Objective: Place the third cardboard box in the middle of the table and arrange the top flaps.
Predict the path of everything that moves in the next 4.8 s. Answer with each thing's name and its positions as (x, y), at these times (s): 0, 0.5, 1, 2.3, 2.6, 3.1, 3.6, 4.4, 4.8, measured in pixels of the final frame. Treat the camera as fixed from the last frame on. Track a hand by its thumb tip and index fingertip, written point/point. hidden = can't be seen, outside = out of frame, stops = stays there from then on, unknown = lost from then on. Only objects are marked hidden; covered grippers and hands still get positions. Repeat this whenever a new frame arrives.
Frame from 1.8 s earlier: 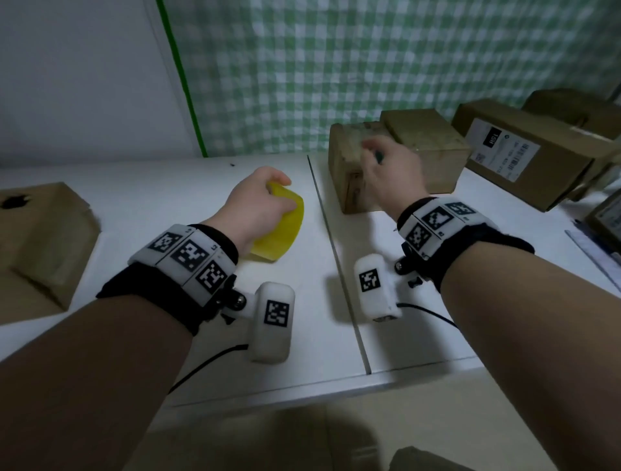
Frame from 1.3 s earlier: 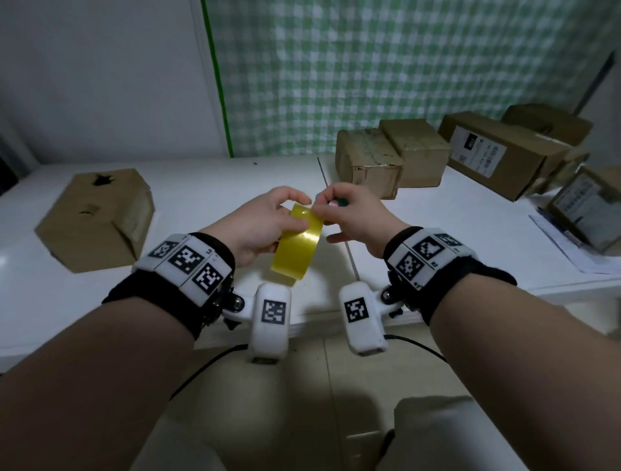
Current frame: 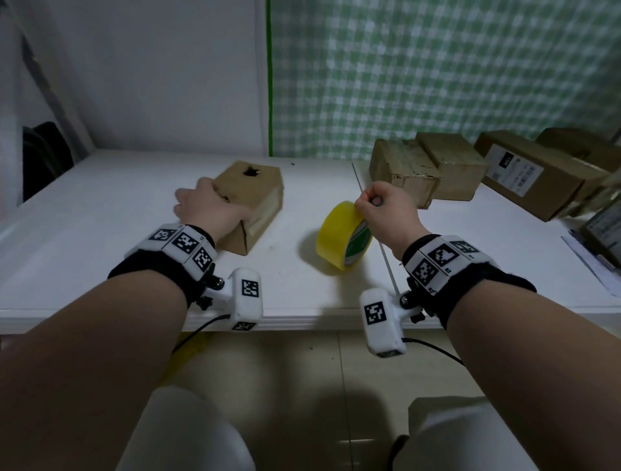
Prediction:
yellow tape roll: (343, 236) (447, 265) (441, 285) (458, 271) stops
small brown cardboard box with torn holes: (247, 205) (327, 239) (328, 254) (323, 264) stops
small blue cutter: (376, 201) hidden hidden (383, 228) (375, 223) (381, 229) stops
left hand: (253, 215)/(219, 189) (305, 258)/(307, 209) (291, 272)/(317, 227) (349, 251)/(354, 253) (349, 243)/(352, 249) (343, 214)/(334, 221) (360, 249)/(345, 237) (352, 239)/(350, 241) (348, 251)/(351, 247)
right hand: (362, 200)/(361, 205) (427, 230)/(430, 231) (410, 246)/(399, 245) (366, 236)/(361, 229) (364, 237)/(354, 238) (360, 243)/(364, 244) (357, 245)/(361, 247) (357, 245)/(357, 244) (351, 245)/(356, 244)

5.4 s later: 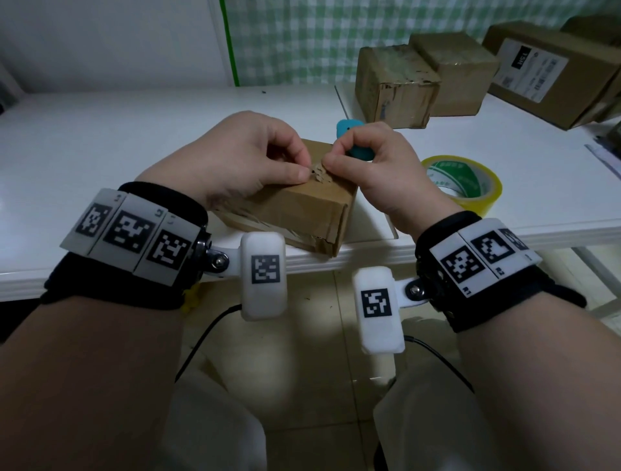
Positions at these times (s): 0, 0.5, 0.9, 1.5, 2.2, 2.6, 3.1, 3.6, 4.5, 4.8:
small brown cardboard box with torn holes: (294, 199) (292, 202) (288, 200) (281, 199) (272, 200) (272, 200) (274, 201) (279, 199) (288, 194) (288, 195)
left hand: (314, 175)/(314, 171) (323, 178)/(320, 174) (314, 175)/(313, 173) (318, 170)/(317, 169) (317, 176)/(323, 173) (316, 179)/(320, 177) (318, 178)/(318, 173) (321, 169)/(320, 166) (330, 161)/(327, 162) (329, 165)/(325, 167)
right hand: (321, 159)/(329, 160) (316, 163)/(322, 160) (311, 172)/(328, 171) (323, 160)/(329, 164) (325, 171)/(335, 165) (321, 178)/(335, 167) (319, 169)/(327, 165) (318, 168)/(329, 163) (329, 161)/(331, 152) (327, 165)/(332, 154)

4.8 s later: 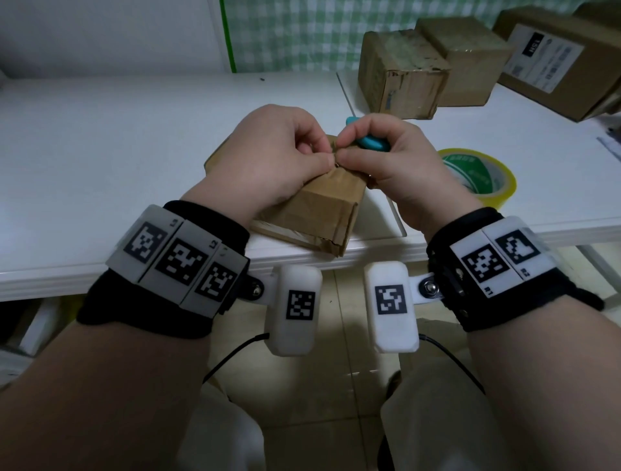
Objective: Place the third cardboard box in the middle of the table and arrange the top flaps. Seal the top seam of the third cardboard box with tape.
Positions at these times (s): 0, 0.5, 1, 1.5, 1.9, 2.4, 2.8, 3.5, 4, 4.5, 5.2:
yellow tape roll: (475, 177) (475, 177) (475, 177) (483, 188) (496, 131) (475, 129) (489, 123) (502, 198) (464, 245) (458, 260) (426, 275)
small brown cardboard box with torn holes: (305, 199) (311, 194) (337, 192) (344, 192) (405, 232) (405, 232) (405, 232) (405, 232) (324, 204) (321, 201) (294, 188)
small blue cutter: (364, 136) (371, 115) (468, 143) (481, 206) (534, 151) (519, 155) (541, 170) hidden hidden hidden hidden
left hand: (336, 159)/(332, 161) (342, 147)/(345, 138) (393, 195)/(343, 132) (364, 202)/(348, 128) (392, 143)/(367, 83) (412, 78)/(410, 76) (402, 46)/(400, 74) (298, 58)/(302, 80) (301, 117)/(283, 136) (306, 138)/(293, 156) (355, 228)/(338, 143)
right hand: (334, 159)/(340, 147) (363, 127)/(346, 129) (463, 154)/(464, 91) (459, 214)/(461, 193) (472, 142)/(482, 151) (453, 144)/(455, 142) (450, 200)/(463, 154) (439, 181)/(475, 159) (415, 216)/(407, 159) (407, 230)/(403, 179) (383, 242)/(387, 194)

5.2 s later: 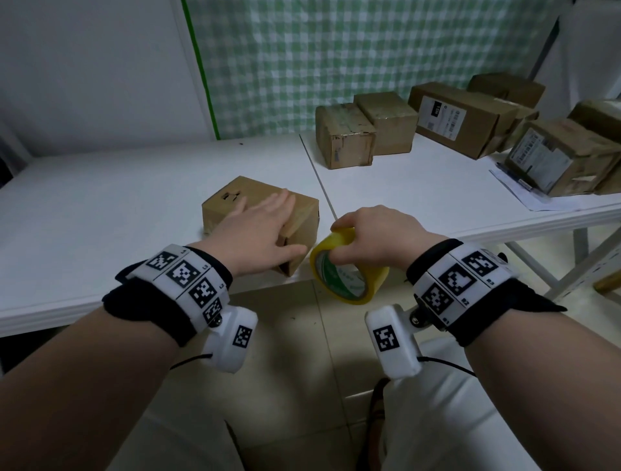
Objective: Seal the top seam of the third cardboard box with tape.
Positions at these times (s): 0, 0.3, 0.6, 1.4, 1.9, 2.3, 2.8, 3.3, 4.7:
yellow tape roll: (347, 267) (345, 272) (313, 283) (289, 289) (273, 282) (269, 283) (263, 281) (258, 280) (163, 237)
small brown cardboard box with torn holes: (262, 221) (263, 221) (271, 211) (279, 202) (279, 202) (279, 202) (279, 202) (279, 202) (270, 207)
small blue cutter: hidden hidden hidden hidden (334, 239) (308, 224) (286, 219) (276, 222) (282, 181)
left hand: (306, 245)/(293, 192) (294, 245)/(291, 190) (274, 236)/(290, 193) (286, 236)/(285, 251) (282, 241)/(286, 242) (283, 238)/(288, 241) (281, 238)/(283, 243) (282, 235)/(283, 239) (206, 193)/(207, 195)
right hand: (324, 251)/(328, 221) (313, 259)/(330, 228) (290, 262)/(304, 251) (273, 260)/(289, 263) (319, 221)/(305, 229) (303, 225)/(292, 216) (277, 217)/(282, 211) (275, 219)/(275, 217) (259, 235)/(267, 194)

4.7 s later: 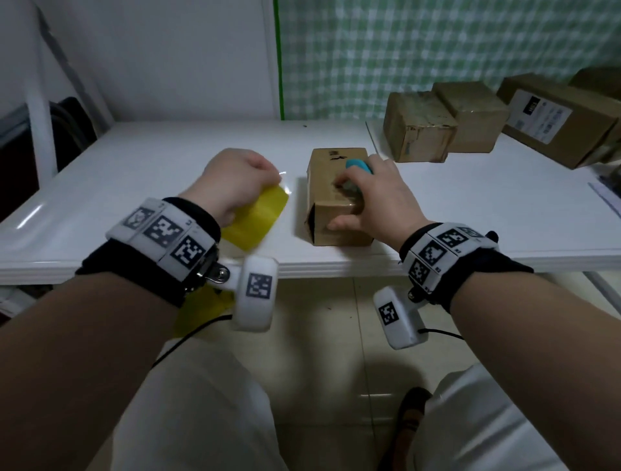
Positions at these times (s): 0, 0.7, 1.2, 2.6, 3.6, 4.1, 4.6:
small brown cardboard box with torn holes: (339, 196) (343, 196) (345, 196) (343, 196) (357, 205) (388, 201) (362, 199)
small blue cutter: (358, 170) (383, 172) (383, 176) (391, 181) (411, 173) (446, 165) (400, 163)
left hand: (280, 174)/(282, 177) (341, 183)/(329, 153) (350, 205)/(333, 167) (372, 203)/(339, 171) (331, 175)/(340, 152) (357, 196)/(374, 190) (350, 204)/(371, 186)
right hand: (326, 224)/(338, 182) (343, 206)/(357, 176) (344, 215)/(358, 183) (371, 184)/(363, 175) (385, 222)/(386, 165) (406, 180)/(416, 161) (390, 178)/(372, 163)

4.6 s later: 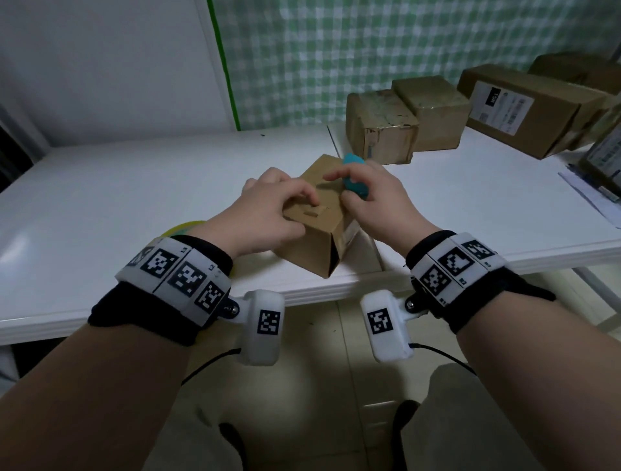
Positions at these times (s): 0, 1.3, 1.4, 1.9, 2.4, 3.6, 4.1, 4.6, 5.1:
small brown cardboard box with torn holes: (318, 216) (305, 224) stops
small blue cutter: (354, 173) (332, 178) (332, 178) (334, 179) (331, 177) (331, 175) (329, 178) stops
left hand: (302, 225)/(323, 202) (316, 220)/(314, 219) (316, 220)/(312, 220) (315, 219)/(311, 208) (312, 220)/(314, 213) (314, 218)/(312, 212) (308, 210)/(310, 206) stops
right hand: (345, 190)/(324, 175) (314, 212)/(314, 210) (313, 212)/(316, 210) (311, 214)/(311, 209) (310, 216)/(310, 206) (318, 214)/(315, 199) (311, 222)/(308, 202) (307, 225)/(305, 204) (302, 223)/(306, 205)

